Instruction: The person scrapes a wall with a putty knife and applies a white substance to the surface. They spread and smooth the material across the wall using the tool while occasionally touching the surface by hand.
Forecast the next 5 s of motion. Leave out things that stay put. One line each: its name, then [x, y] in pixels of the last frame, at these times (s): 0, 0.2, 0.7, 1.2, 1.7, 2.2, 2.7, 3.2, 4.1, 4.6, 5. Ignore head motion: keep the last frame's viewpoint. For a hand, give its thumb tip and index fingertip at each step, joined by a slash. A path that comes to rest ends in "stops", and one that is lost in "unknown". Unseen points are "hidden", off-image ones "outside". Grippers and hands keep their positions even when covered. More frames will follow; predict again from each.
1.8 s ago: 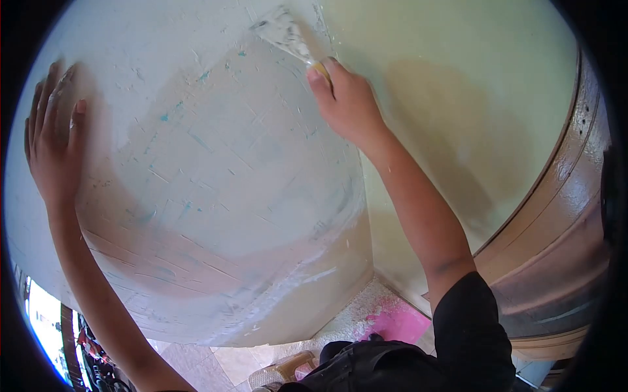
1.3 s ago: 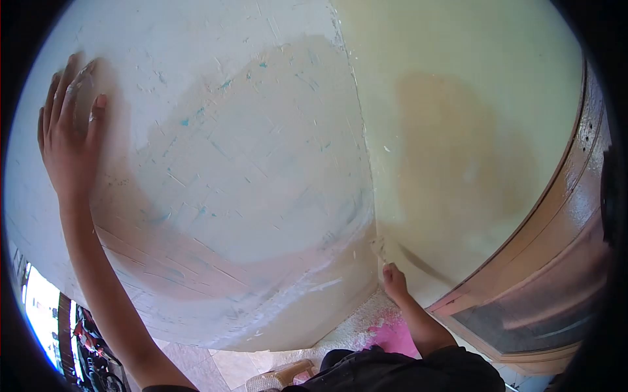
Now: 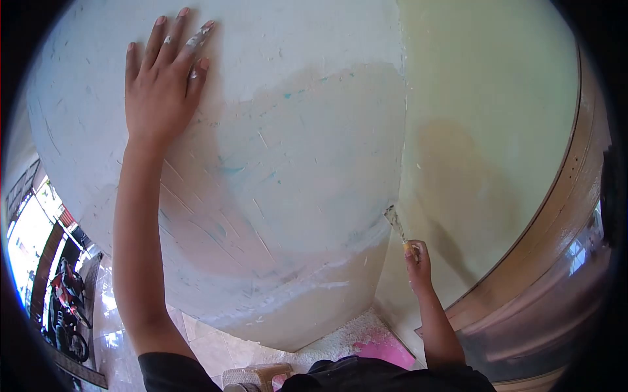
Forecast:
putty knife with yellow handle: [400, 232] [389, 230] [283, 154] [333, 238] [334, 288] [300, 209] [353, 297] [377, 143] [371, 161] [388, 248] [380, 211]
right hand: [407, 250]/[407, 246] [397, 246]/[402, 235] [297, 194]/[304, 170] [332, 263]/[342, 246] [337, 304]/[343, 294] [307, 242]/[317, 225] [355, 313]/[359, 304] [380, 175]/[387, 162] [380, 187]/[383, 173] [393, 263]/[395, 253] [384, 228]/[386, 219]

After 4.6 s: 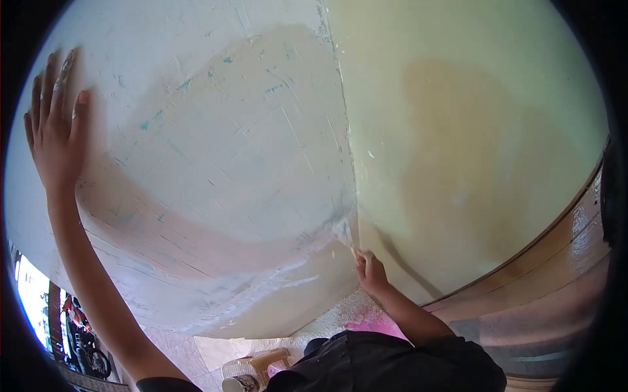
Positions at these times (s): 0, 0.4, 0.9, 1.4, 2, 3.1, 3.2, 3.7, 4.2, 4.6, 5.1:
putty knife with yellow handle: [350, 246] [333, 207] [342, 202] [357, 253] [334, 194] [355, 261] [350, 235] [355, 263] [345, 221] [354, 262] [353, 263]
right hand: [356, 263]/[358, 251] [339, 228]/[343, 215] [348, 229]/[352, 215] [361, 268]/[365, 259] [338, 214]/[343, 200] [361, 276]/[363, 266] [356, 253]/[359, 242] [361, 276]/[365, 266] [350, 239]/[357, 228] [355, 274]/[361, 270] [355, 276]/[361, 271]

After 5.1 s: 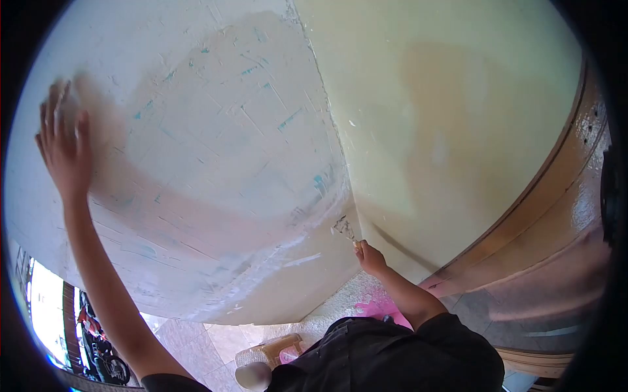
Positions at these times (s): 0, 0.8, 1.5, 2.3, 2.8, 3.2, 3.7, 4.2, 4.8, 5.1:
putty knife with yellow handle: [351, 238] [334, 262] [277, 295] [248, 299] [249, 292] [261, 288] [248, 278] [284, 291] [208, 256] [285, 298]
left hand: [83, 116]/[67, 87] [309, 311]/[307, 302] [280, 306]/[285, 300] [256, 311]/[255, 311] [252, 302]/[261, 301] [266, 294]/[272, 290] [248, 278]/[258, 279] [291, 298]/[298, 300] [216, 268]/[230, 270] [288, 303]/[295, 302]
right hand: [355, 251]/[361, 246] [339, 274]/[341, 272] [290, 298]/[295, 312] [269, 276]/[283, 282] [84, 100]/[78, 79] [82, 82]/[70, 54] [80, 90]/[69, 57] unknown

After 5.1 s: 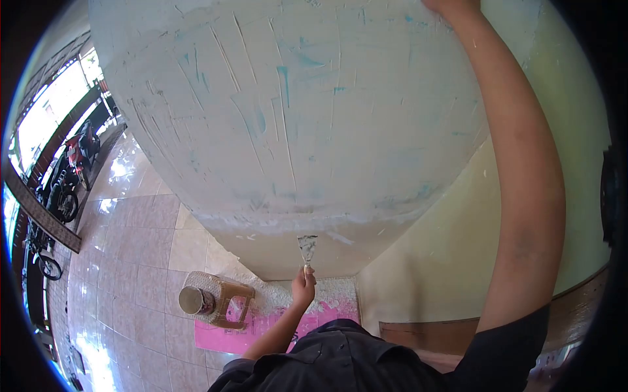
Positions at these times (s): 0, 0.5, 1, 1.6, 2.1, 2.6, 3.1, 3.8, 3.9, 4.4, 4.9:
putty knife with yellow handle: [307, 260] [275, 165] [283, 203] [289, 262] [285, 219] [300, 239] [307, 258] [300, 263] [293, 273] [266, 218] [247, 266]
left hand: [309, 266]/[312, 270] [282, 182]/[288, 191] [284, 222]/[292, 223] [290, 267]/[294, 274] [287, 229]/[292, 237] [300, 246]/[305, 251] [306, 263]/[308, 269] [300, 267]/[305, 276] [295, 275]/[302, 286] [264, 234]/[275, 239] [250, 273]/[263, 277]

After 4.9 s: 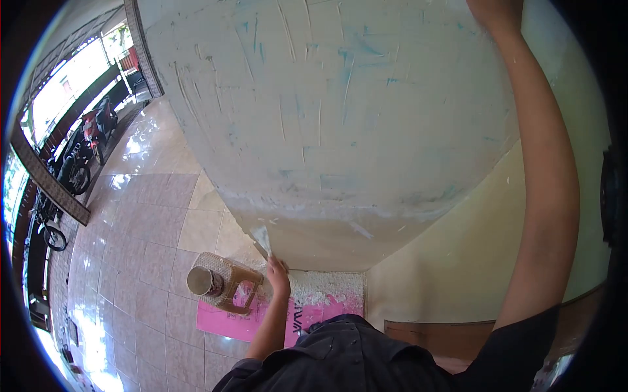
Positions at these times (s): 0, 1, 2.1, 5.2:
putty knife with yellow handle: [267, 250] [370, 252] [316, 212] hidden
left hand: [269, 257]/[282, 263] [359, 258]/[351, 258] [317, 222]/[319, 229] unknown

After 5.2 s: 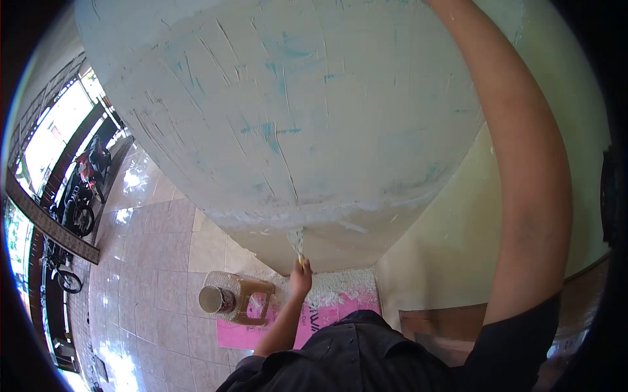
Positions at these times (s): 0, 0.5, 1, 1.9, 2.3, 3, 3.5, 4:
putty knife with yellow handle: hidden hidden [292, 258] [247, 225] [239, 215] [295, 191] [284, 163] [301, 204]

